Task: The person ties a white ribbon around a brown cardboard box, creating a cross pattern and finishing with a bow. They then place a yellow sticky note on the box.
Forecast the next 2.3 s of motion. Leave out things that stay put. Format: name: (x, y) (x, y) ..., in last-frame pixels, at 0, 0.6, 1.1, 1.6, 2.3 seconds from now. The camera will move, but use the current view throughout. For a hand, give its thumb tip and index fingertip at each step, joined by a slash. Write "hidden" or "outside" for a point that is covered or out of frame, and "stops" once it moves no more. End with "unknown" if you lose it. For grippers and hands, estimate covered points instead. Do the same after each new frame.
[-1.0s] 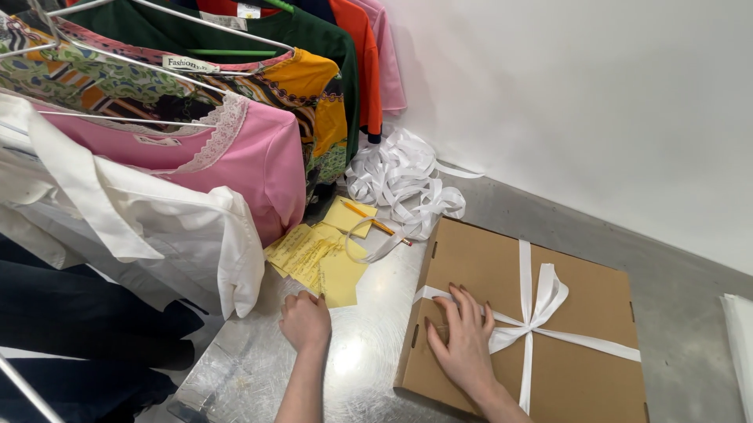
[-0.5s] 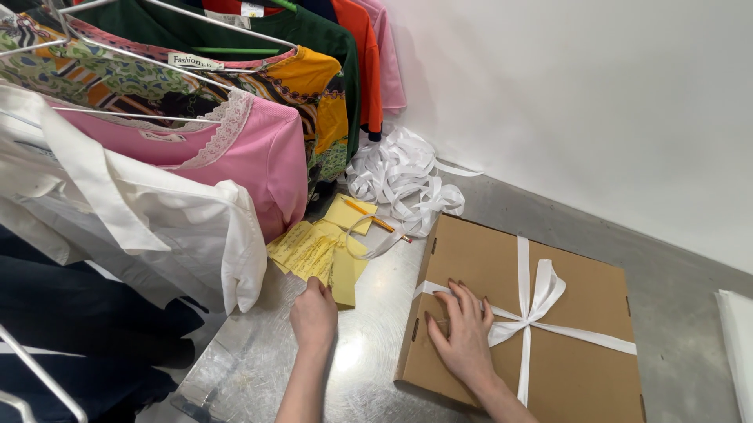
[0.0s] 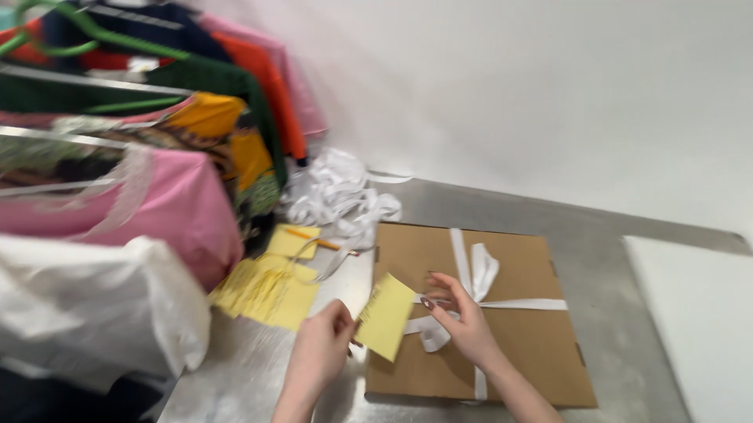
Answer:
yellow sticky note with handwriting: (385, 316) (524, 382) (538, 365) (538, 361) (527, 345)
left hand: (352, 327)/(348, 334) (501, 353)/(495, 357) (510, 337)/(507, 350) (485, 311)/(483, 302) (501, 297)/(488, 308)
right hand: (430, 304)/(431, 278) (537, 344)/(540, 361) (556, 333)/(554, 342) (561, 330)/(559, 339) (549, 328)/(548, 327)

